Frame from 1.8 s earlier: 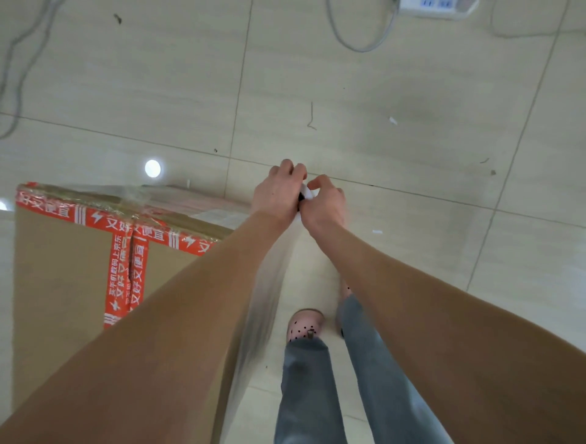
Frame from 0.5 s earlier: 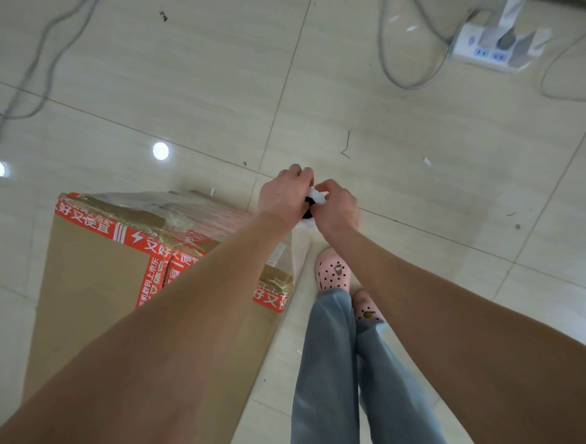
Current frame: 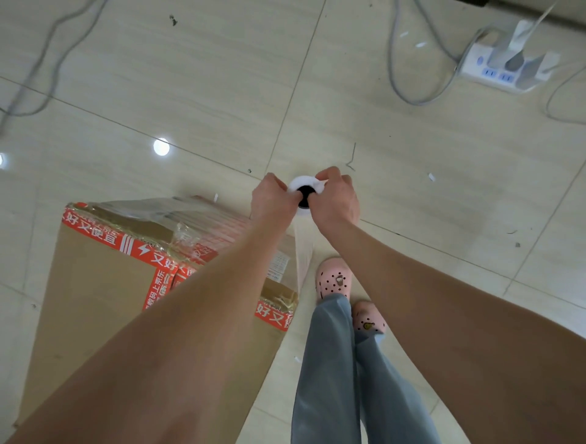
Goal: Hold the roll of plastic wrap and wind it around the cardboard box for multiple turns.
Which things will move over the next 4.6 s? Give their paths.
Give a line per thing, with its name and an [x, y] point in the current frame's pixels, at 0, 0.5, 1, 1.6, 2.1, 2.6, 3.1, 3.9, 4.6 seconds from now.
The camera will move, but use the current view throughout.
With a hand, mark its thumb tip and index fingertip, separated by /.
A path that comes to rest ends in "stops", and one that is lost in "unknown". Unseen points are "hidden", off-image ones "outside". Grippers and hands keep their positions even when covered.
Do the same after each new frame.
roll of clear plastic wrap: [305, 195] [307, 187] [273, 156] [255, 154] [226, 146] [197, 131] [157, 135] [121, 124] [119, 137]
left hand: [295, 193]/[284, 190] [295, 168]/[296, 166] [263, 161]/[255, 169] [239, 148]/[236, 144] [216, 146]/[200, 133] [183, 132]/[182, 131] [152, 138]/[140, 141] [110, 134]/[106, 138] [106, 140]/[110, 132]
right hand: [316, 195]/[318, 177] [319, 180]/[310, 171] [278, 152]/[286, 140] [257, 149]/[267, 131] [233, 140]/[227, 131] [196, 117]/[205, 109] [162, 125]/[158, 117] [115, 127]/[134, 111] [114, 140]/[115, 132]

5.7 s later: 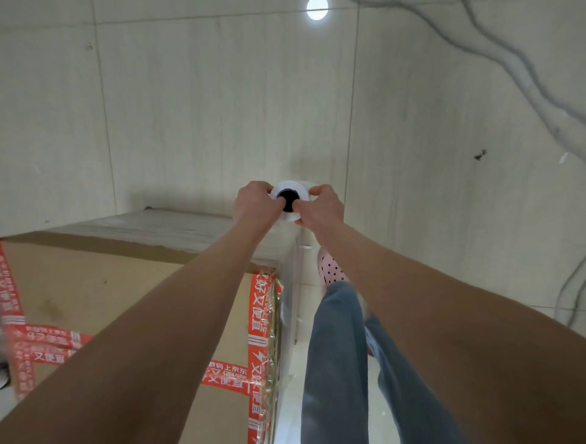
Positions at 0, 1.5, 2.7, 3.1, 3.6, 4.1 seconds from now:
roll of clear plastic wrap: [289, 200] [243, 178] [207, 158] [176, 148] [156, 154] [137, 149]
left hand: [281, 197]/[276, 197] [235, 179]/[224, 179] [195, 157]/[191, 148] [168, 156]/[164, 164] [147, 156]/[138, 135] [131, 158]/[138, 154]
right hand: [292, 203]/[307, 190] [247, 170]/[252, 158] [208, 151]/[205, 142] [167, 151]/[193, 132] [161, 152]/[157, 140] [132, 137]/[145, 129]

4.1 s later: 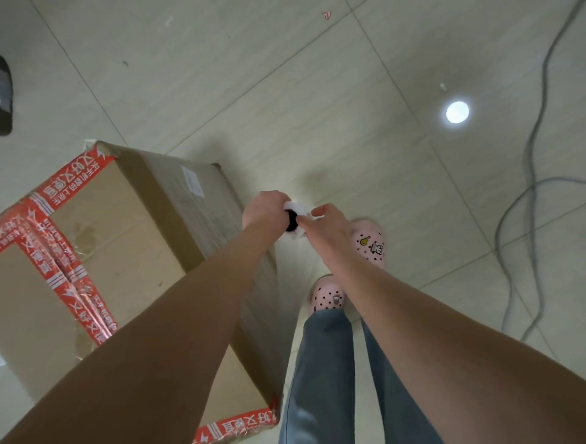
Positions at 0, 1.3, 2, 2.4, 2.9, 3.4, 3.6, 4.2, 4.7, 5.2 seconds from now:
roll of clear plastic wrap: [291, 220] [233, 143] [203, 124] [169, 113] [176, 112] [116, 94] [104, 106] [109, 108] [69, 108] [64, 114]
left hand: [280, 219]/[286, 219] [227, 145]/[229, 162] [186, 123]/[184, 119] [164, 117]/[163, 131] [158, 99]/[161, 89] [111, 102]/[106, 109] [100, 110]/[94, 121] [87, 105]/[88, 96] [62, 114]/[70, 133] [47, 114]/[47, 110]
right hand: [300, 215]/[312, 212] [240, 138]/[243, 130] [192, 129]/[221, 116] [171, 103]/[185, 95] [168, 105]/[182, 98] [102, 81]/[137, 81] [101, 100]/[120, 95] [109, 107]/[122, 106] [58, 105]/[93, 93] [52, 108]/[63, 101]

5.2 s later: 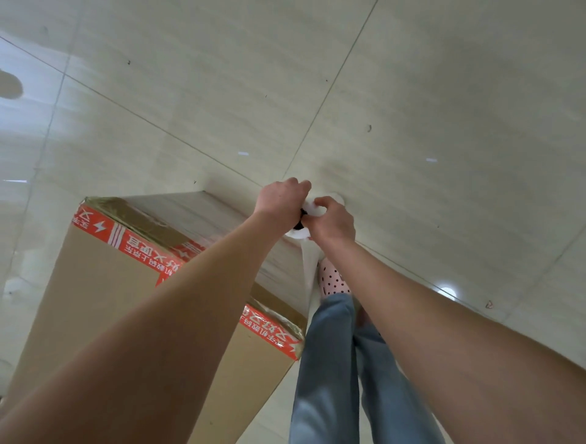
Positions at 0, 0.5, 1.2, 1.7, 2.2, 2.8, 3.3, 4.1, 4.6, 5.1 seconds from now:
roll of clear plastic wrap: [301, 220] [274, 182] [239, 147] [217, 135] [185, 141] [143, 144] [124, 143] [90, 172] [91, 166] [68, 172]
left hand: [293, 203]/[296, 193] [271, 183]/[256, 174] [230, 150]/[227, 155] [210, 135]/[207, 116] [169, 139]/[171, 132] [131, 143]/[125, 127] [106, 145]/[110, 141] [78, 180]/[79, 179] [74, 168]/[74, 161] [61, 181]/[75, 189]
right hand: [302, 214]/[312, 200] [285, 181]/[288, 177] [234, 142]/[255, 133] [217, 136]/[216, 132] [178, 131]/[206, 116] [137, 144]/[145, 129] [116, 140]/[138, 126] [83, 166]/[93, 158] [82, 163]/[91, 156] [62, 167]/[77, 156]

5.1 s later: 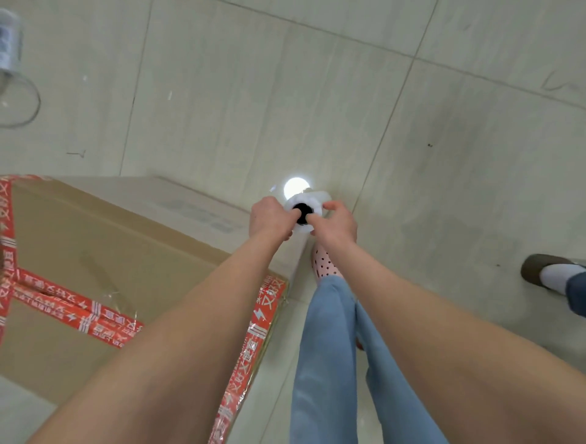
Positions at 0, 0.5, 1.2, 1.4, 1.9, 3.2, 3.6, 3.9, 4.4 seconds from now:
roll of clear plastic wrap: [303, 212] [305, 210] [291, 190] [281, 181] [261, 162] [197, 147] [163, 136] [165, 142] [139, 134]
left hand: [293, 213]/[286, 221] [297, 195]/[296, 185] [279, 176]/[282, 164] [269, 171]/[267, 164] [250, 157]/[245, 141] [180, 144]/[180, 139] [155, 139]/[147, 140] [150, 132]/[150, 129] [133, 140]/[128, 145]
right hand: [308, 214]/[322, 205] [308, 208]/[318, 197] [305, 185]/[304, 173] [288, 172]/[292, 163] [261, 158]/[263, 147] [194, 137]/[194, 128] [161, 127]/[159, 118] [161, 134]/[156, 127] [141, 121]/[134, 117]

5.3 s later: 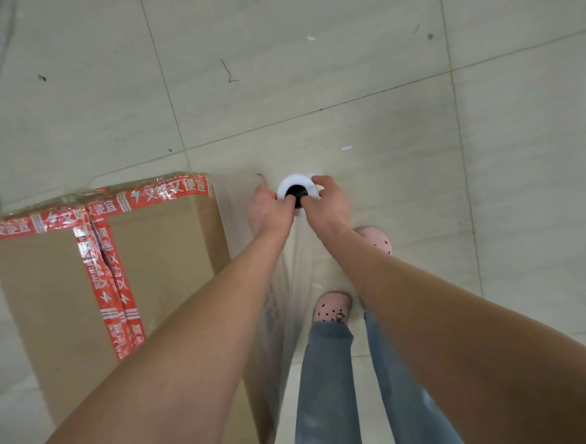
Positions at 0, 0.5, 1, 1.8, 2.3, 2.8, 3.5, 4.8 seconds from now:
roll of clear plastic wrap: [297, 194] [299, 186] [259, 140] [244, 134] [215, 130] [204, 110] [190, 94] [118, 70]
left hand: [290, 196]/[279, 199] [299, 166]/[296, 162] [247, 140]/[240, 143] [229, 128]/[236, 132] [205, 125]/[208, 117] [192, 107]/[183, 107] [175, 87]/[170, 81] [114, 78]/[107, 83]
right hand: [305, 197]/[310, 179] [305, 179]/[303, 166] [262, 141]/[273, 127] [247, 135]/[259, 122] [217, 122]/[229, 112] [210, 105]/[220, 94] [193, 89]/[206, 78] [110, 56]/[118, 50]

